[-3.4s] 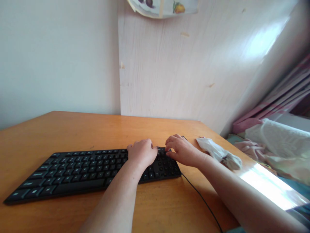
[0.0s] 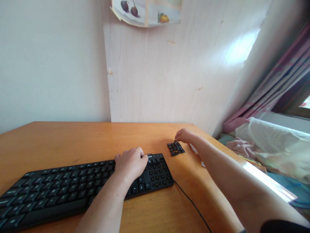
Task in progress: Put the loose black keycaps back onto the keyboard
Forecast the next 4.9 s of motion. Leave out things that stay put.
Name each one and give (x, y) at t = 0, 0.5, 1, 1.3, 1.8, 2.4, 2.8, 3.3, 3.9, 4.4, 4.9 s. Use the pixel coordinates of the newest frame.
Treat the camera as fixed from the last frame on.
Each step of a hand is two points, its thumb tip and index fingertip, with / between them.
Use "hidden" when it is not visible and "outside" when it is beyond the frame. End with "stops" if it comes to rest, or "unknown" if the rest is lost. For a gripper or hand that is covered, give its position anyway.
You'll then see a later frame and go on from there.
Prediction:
small black keycap: (175, 141) (175, 140) (175, 141) (170, 141) (165, 151) (166, 151) (166, 154) (164, 160) stops
left hand: (145, 156)/(143, 159) (145, 156)/(143, 159) (145, 156)/(143, 159) (145, 156)/(143, 159) (150, 158)/(143, 158) stops
right hand: (177, 141)/(176, 139) (177, 140)/(176, 139) (176, 140)/(176, 140) (173, 141)/(172, 141) (166, 152)/(166, 152) (168, 153)/(167, 152) (168, 154)/(167, 155) (165, 160)/(164, 159) stops

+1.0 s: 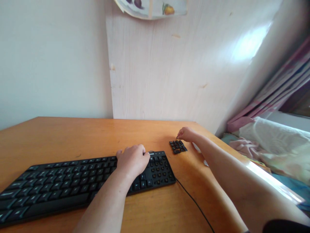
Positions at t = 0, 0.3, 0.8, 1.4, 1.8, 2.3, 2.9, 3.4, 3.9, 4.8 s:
small black keycap: (177, 138) (172, 138) (167, 149) (169, 149) (168, 151) (166, 157) stops
left hand: (146, 154)/(145, 156) (147, 153)/(145, 156) (152, 155)/(145, 155) stops
right hand: (178, 138)/(178, 138) (175, 139)/(174, 139) (168, 150)/(168, 150) (171, 150)/(170, 150) (170, 152)/(169, 153) (167, 157)/(166, 157) stops

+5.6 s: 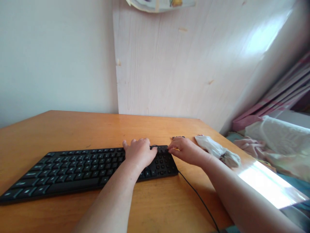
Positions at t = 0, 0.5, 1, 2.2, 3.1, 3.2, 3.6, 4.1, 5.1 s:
left hand: (157, 148)/(150, 149) (152, 145)/(150, 147) (152, 145)/(151, 146) (156, 149)/(151, 147) (151, 148)/(151, 149) (151, 148)/(151, 149) (150, 147)/(151, 148) (152, 148)/(151, 149) (155, 149)/(152, 148)
right hand: (170, 150)/(170, 152) (177, 148)/(168, 147) (175, 149)/(166, 145) (174, 156)/(164, 154) (170, 157)/(161, 153) (171, 156)/(162, 152) (167, 160)/(156, 151) (169, 157)/(159, 151) (173, 155)/(166, 154)

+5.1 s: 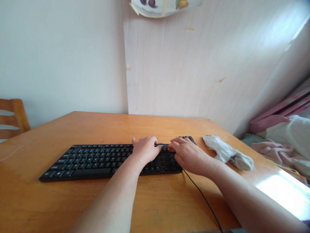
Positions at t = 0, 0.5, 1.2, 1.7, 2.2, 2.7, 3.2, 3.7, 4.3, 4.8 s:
small black keycap: hidden hidden hidden (180, 136) (180, 136) (180, 136) (179, 135) (179, 135) (179, 136) (169, 137)
left hand: (161, 147)/(158, 146) (160, 146)/(158, 146) (160, 146)/(157, 146) (159, 145)/(157, 145) (158, 142)/(156, 144) (158, 141)/(156, 144) (158, 140)/(157, 143) (159, 141)/(157, 144) (159, 141)/(157, 144) (156, 140)/(156, 143)
right hand: (178, 153)/(171, 152) (180, 150)/(176, 151) (183, 143)/(179, 143) (196, 134)/(189, 131) (182, 134)/(181, 137) (183, 132)/(181, 134) (182, 135)/(180, 134) (181, 136)/(179, 135) (181, 136)/(180, 135) (172, 138)/(171, 138)

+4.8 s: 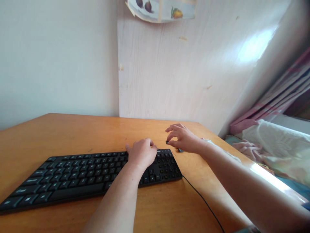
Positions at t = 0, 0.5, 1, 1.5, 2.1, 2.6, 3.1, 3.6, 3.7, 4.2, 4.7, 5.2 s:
small black keycap: (167, 142) (160, 158) (161, 159) (160, 160) (160, 161) (160, 160) (160, 161) hidden hidden hidden hidden hidden
right hand: (169, 143)/(168, 143) (164, 159)/(161, 159) (163, 160)/(162, 160) (163, 160)/(161, 161) (163, 161)/(161, 162) (162, 161)/(162, 163) (162, 161)/(166, 166) (167, 160)/(165, 163) (168, 162)/(164, 164) (168, 165)/(164, 167) stops

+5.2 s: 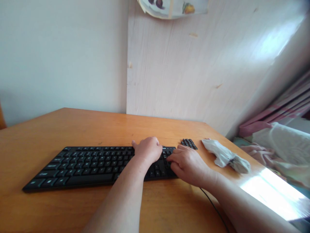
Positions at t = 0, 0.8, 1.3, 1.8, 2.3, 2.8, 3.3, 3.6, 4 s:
right hand: (173, 162)/(170, 165) (172, 163)/(168, 164) (190, 139)/(183, 137) (192, 137)/(188, 136) (189, 137)/(187, 137) (186, 138)/(184, 138) (185, 136)/(182, 136) (184, 138)/(181, 136) (183, 138)/(181, 137)

